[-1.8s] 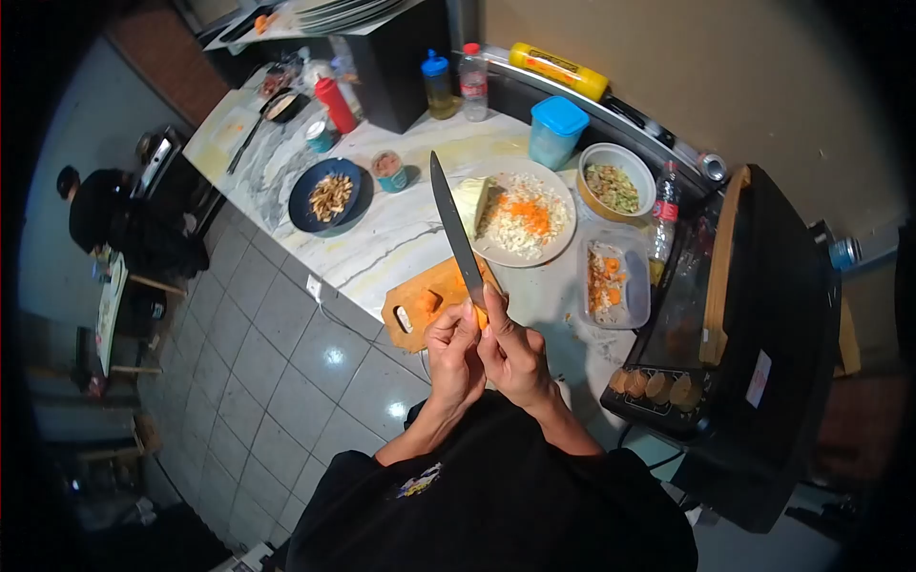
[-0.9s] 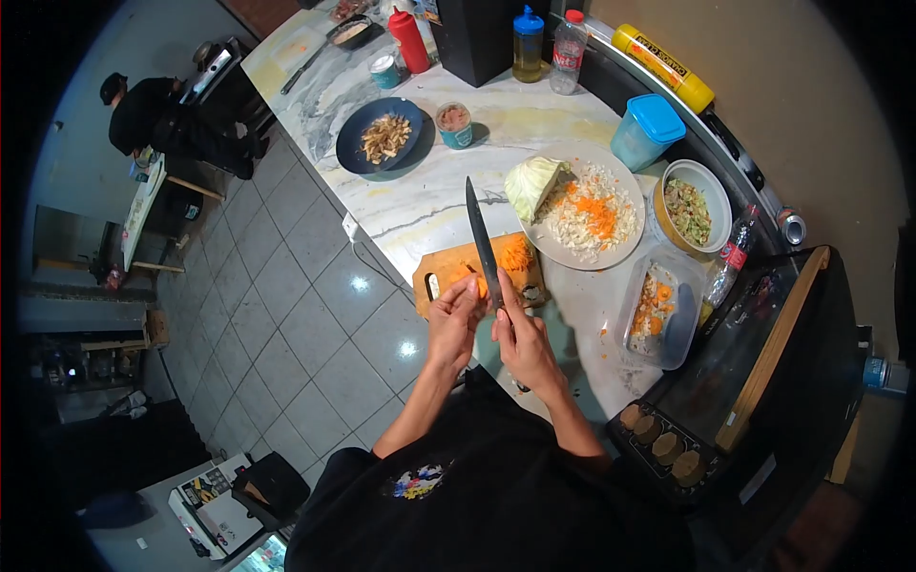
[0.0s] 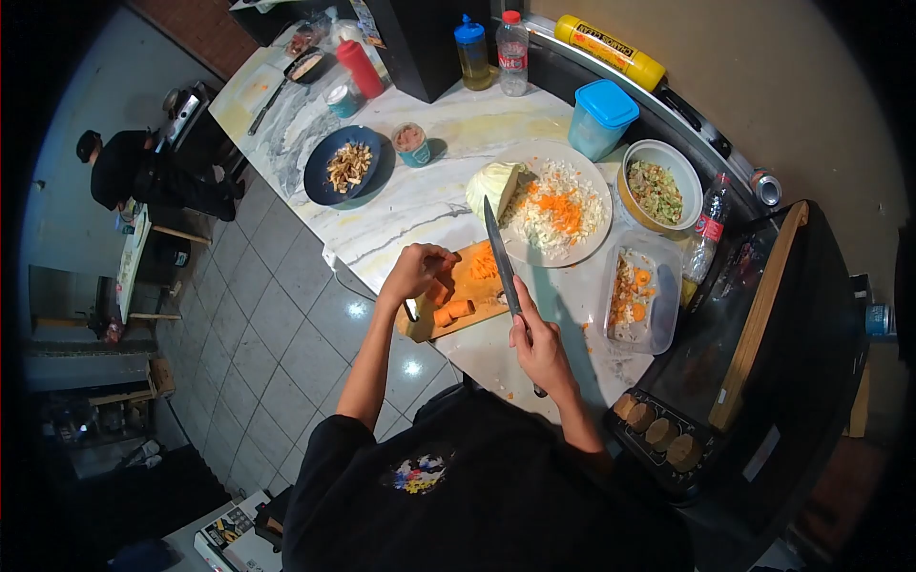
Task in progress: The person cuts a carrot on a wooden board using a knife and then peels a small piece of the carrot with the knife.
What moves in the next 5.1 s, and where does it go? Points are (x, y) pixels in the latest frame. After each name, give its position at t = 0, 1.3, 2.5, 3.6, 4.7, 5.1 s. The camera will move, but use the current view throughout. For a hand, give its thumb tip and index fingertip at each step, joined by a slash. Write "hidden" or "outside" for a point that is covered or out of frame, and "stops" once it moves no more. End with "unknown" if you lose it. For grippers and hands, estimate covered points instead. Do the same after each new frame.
large kitchen knife: (508, 283) (512, 321) (497, 330) (490, 322) stops
small peeled carrot piece: (447, 266) (467, 278) stops
left hand: (446, 269)/(452, 259) (466, 278)/(470, 272) (460, 271)/(460, 265) (455, 279)/(459, 269) (461, 278)/(461, 272) (452, 282)/(460, 271)
right hand: (515, 322)/(521, 275) (530, 365)/(528, 319) (514, 371)/(510, 328) (501, 368)/(500, 320) (502, 371)/(501, 323) (496, 372)/(498, 323)

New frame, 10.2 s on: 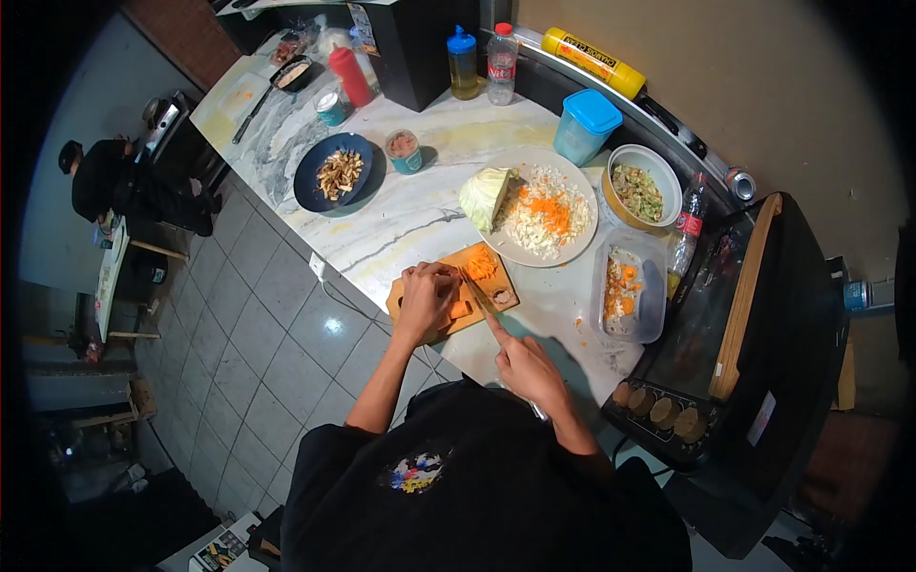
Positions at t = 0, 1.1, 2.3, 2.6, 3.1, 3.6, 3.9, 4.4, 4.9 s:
left hand: (456, 284)/(456, 282) (452, 291)/(458, 281) (454, 288)/(456, 279) (445, 282)/(450, 268) (440, 271)/(440, 264) (449, 275)/(449, 266) (449, 277)/(450, 270) (440, 273)/(446, 267) (446, 278)/(445, 268)
right hand: (501, 356)/(494, 313) (500, 358)/(494, 315) (511, 364)/(501, 324) (517, 366)/(508, 323) (513, 366)/(500, 322) (514, 365)/(508, 322) (517, 366)/(509, 323) (502, 364)/(492, 324) (507, 362)/(500, 322)

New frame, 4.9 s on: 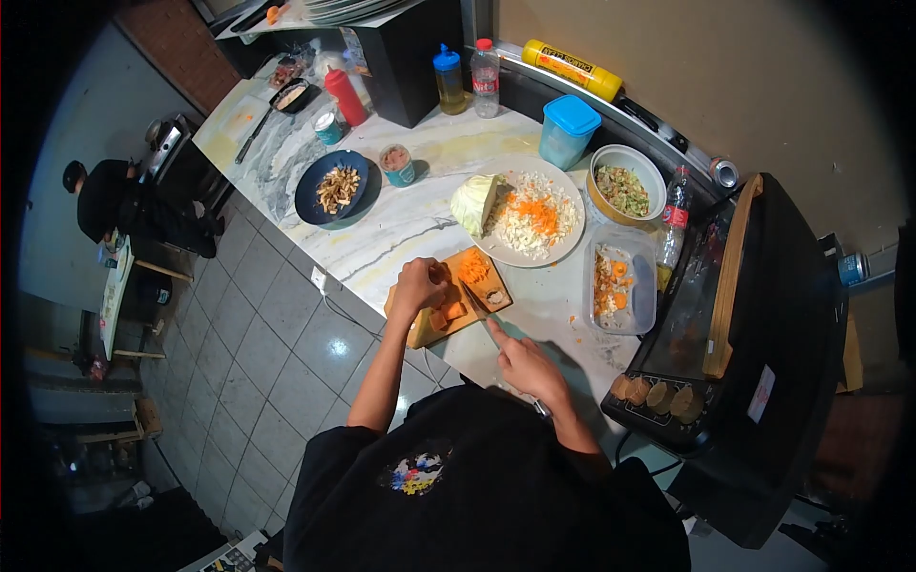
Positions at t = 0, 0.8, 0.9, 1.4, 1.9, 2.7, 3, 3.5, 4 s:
large kitchen knife: (485, 317) (488, 317) (490, 316) (487, 314) (474, 304) (465, 312) (471, 311) stops
left hand: (441, 282)/(439, 273) (443, 269)/(442, 268) (441, 266)/(440, 264) (440, 262)/(443, 258) (439, 265)/(444, 263) (435, 264)/(444, 260) (440, 265)/(446, 262) (443, 270)/(448, 264) (446, 272)/(448, 266)
right hand: (501, 358)/(493, 320) (505, 362)/(499, 323) (506, 362)/(500, 323) (506, 362)/(497, 322) (477, 353)/(483, 308) (472, 355)/(470, 314) (481, 358)/(476, 316) (497, 358)/(487, 315) (489, 357)/(485, 313)

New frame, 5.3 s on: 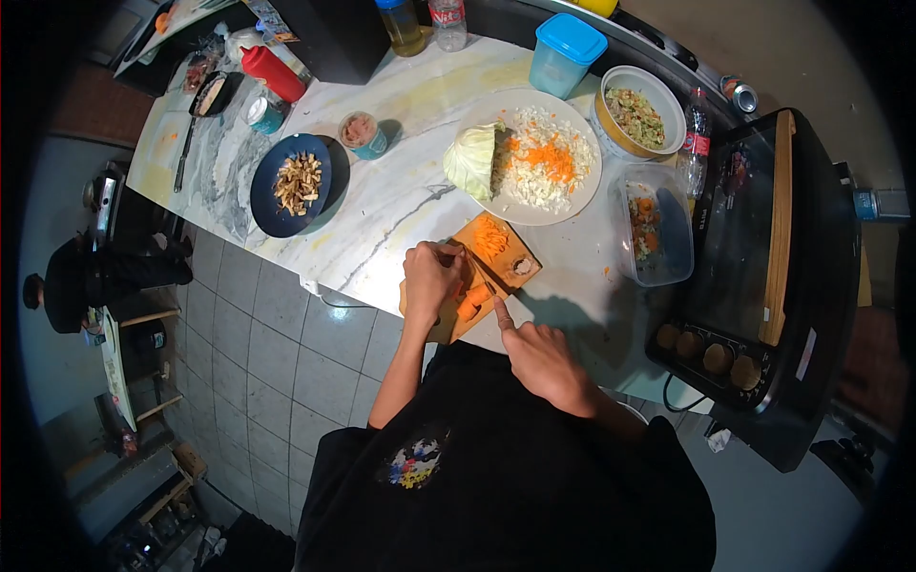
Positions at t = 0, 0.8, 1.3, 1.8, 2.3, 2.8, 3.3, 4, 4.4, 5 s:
large kitchen knife: (497, 296) (518, 299) (513, 298) (512, 295) (504, 295) (519, 300) (520, 299) (508, 297) (500, 298) (511, 298)
right hand: (522, 347)/(509, 297) (539, 354)/(525, 307) (529, 348)/(515, 301) (531, 343)/(513, 299) (531, 344)/(507, 295) (545, 349)/(525, 304) (541, 348)/(525, 302) (533, 344)/(516, 299) (531, 344)/(514, 297) (543, 349)/(520, 302)

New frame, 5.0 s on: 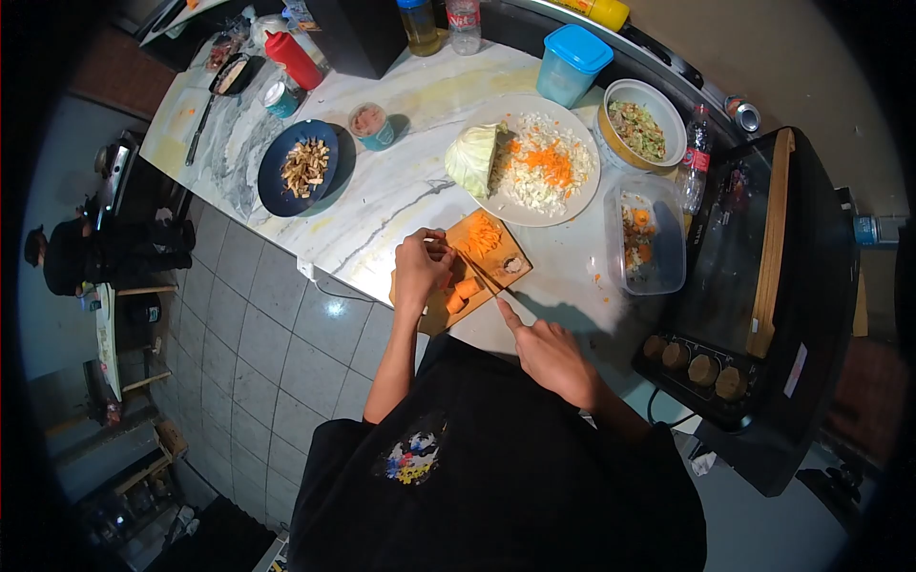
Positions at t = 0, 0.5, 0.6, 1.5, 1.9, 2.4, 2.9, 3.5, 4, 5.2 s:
large kitchen knife: (498, 293) (510, 290) (510, 290) (494, 291) (495, 290) (507, 298) (516, 292) (516, 296) stops
orange carrot chunk: (467, 287) (467, 287) (467, 287) (467, 287) (467, 287) (467, 287) (467, 287) (472, 285) (473, 288) (420, 265)
left hand: (450, 252)/(441, 240) (451, 253)/(443, 240) (450, 253)/(442, 240) (448, 253)/(440, 240) (449, 253)/(441, 239) (449, 251)/(444, 238) (438, 268)/(432, 255) (473, 302)/(470, 284) (474, 305)/(469, 286) (421, 273)/(407, 257)
right hand: (526, 346)/(507, 297) (532, 347)/(515, 299) (531, 344)/(513, 295) (524, 345)/(504, 298) (526, 341)/(504, 294) (534, 349)/(515, 304) (547, 344)/(526, 299) (544, 353)/(528, 305) (541, 360)/(527, 311) (537, 353)/(523, 304)

